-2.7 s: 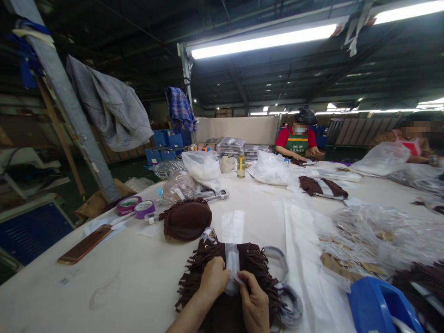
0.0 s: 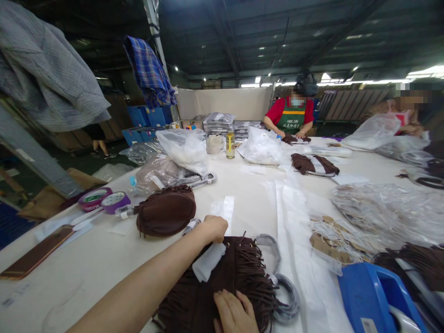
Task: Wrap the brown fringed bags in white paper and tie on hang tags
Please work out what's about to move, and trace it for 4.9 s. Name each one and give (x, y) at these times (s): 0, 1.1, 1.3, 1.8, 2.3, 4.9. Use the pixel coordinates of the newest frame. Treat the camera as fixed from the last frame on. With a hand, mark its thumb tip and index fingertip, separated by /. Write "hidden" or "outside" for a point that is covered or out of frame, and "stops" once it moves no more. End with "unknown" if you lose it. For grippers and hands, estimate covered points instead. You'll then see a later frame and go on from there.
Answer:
brown fringed bag: (219, 287) (218, 276) (218, 271) (213, 266) (214, 264) hidden
white paper strip: (210, 261) (192, 250) (191, 249) (194, 252) (193, 251) hidden
coiled paper-wrapped bag strap: (283, 296) (282, 279) (273, 248) (273, 241) (246, 187) hidden
left hand: (225, 234)/(222, 230) (240, 242)/(233, 250) (240, 242)/(234, 250) (243, 256)/(237, 252) (239, 266)/(236, 260) unknown
right hand: (218, 313)/(213, 295) (291, 270)/(275, 268) (288, 246)/(274, 238) (275, 246)/(274, 248) (250, 201)/(243, 193) unknown

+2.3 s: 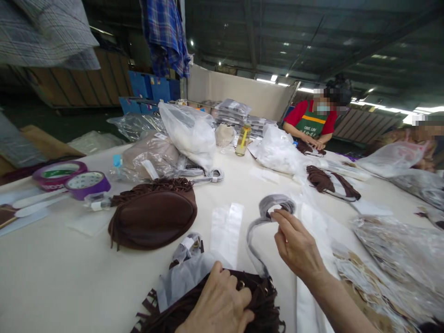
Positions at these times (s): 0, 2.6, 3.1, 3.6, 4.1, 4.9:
brown fringed bag: (212, 307) hidden hidden (219, 293) outside outside
white paper strip: (184, 280) hidden hidden (230, 259) (239, 260) (254, 321)

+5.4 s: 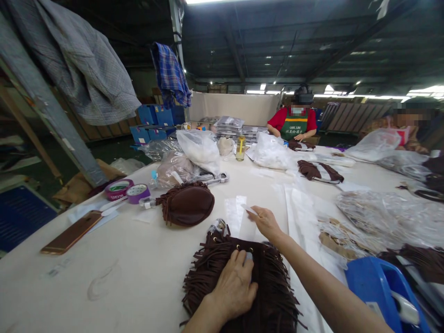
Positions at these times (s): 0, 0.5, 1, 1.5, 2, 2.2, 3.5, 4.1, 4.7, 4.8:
brown fringed bag: (239, 287) (239, 285) (240, 294) (242, 298) stops
white paper strip: (250, 220) (248, 219) (246, 249) (245, 284) (244, 280) (244, 280) (245, 292) (246, 290) stops
left hand: (253, 278)/(253, 266) (250, 261)/(252, 246) (250, 263)/(252, 252) (237, 272)/(242, 254) (248, 296)/(255, 296) (245, 305)/(253, 304) outside/(252, 315) outside/(252, 322) outside/(250, 326) outside/(250, 326)
right hand: (248, 212)/(248, 219) (247, 213)/(247, 221) (250, 248)/(240, 247) (252, 307)/(241, 283) (248, 313)/(238, 311) (246, 322)/(237, 322) outside outside outside/(254, 306) (268, 319)/(255, 285)

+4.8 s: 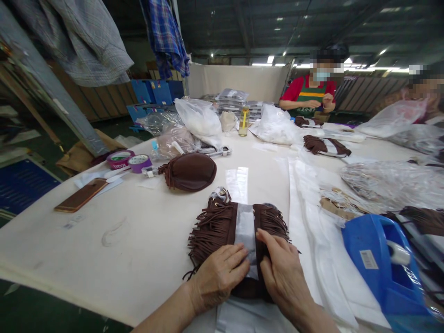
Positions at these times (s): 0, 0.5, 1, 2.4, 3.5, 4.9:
brown fringed bag: (243, 246) (241, 248) (243, 246) (242, 239) (242, 229) (241, 227)
white paper strip: (245, 236) (241, 235) (242, 232) (242, 228) (242, 220) (240, 216)
left hand: (245, 274)/(250, 265) (241, 273)/(247, 264) (241, 277)/(246, 274) (246, 287)/(247, 267) (249, 266)/(247, 251) (244, 264)/(246, 240)
right hand: (267, 259)/(256, 233) (262, 252)/(251, 228) (258, 268)/(240, 252) outside (266, 332)/outside (260, 246)/(244, 233)

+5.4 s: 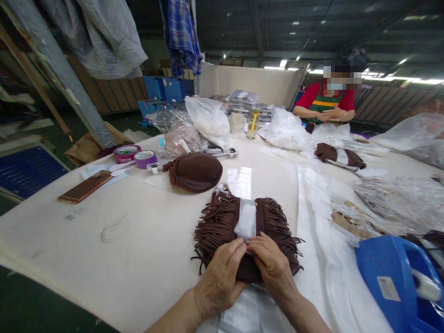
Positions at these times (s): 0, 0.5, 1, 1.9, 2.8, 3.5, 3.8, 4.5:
white paper strip: (246, 222) (246, 226) (248, 227) (247, 238) (246, 241) (248, 231) stops
left hand: (244, 277)/(247, 249) (241, 278)/(247, 248) (245, 280)/(253, 256) (249, 279)/(252, 281) (247, 289)/(250, 284) (240, 268)/(247, 276) (250, 271)/(254, 271) (251, 288)/(254, 268)
right hand: (255, 250)/(245, 250) (254, 259)/(247, 264) (252, 274)/(245, 279) (260, 332)/(248, 321) (262, 282)/(249, 279) (249, 256)/(252, 267) (250, 254)/(253, 265) (250, 248)/(256, 251)

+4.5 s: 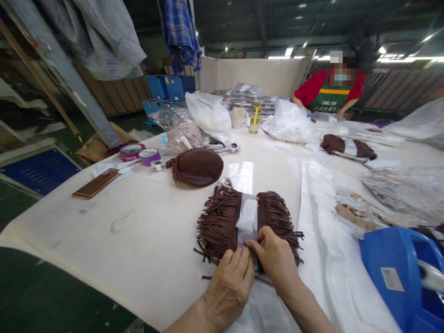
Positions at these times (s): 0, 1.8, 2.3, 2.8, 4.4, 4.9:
left hand: (250, 275)/(254, 257) (248, 277)/(254, 260) (246, 274)/(253, 259) (246, 273)/(253, 259) (235, 194)/(238, 192) (225, 191)/(227, 197)

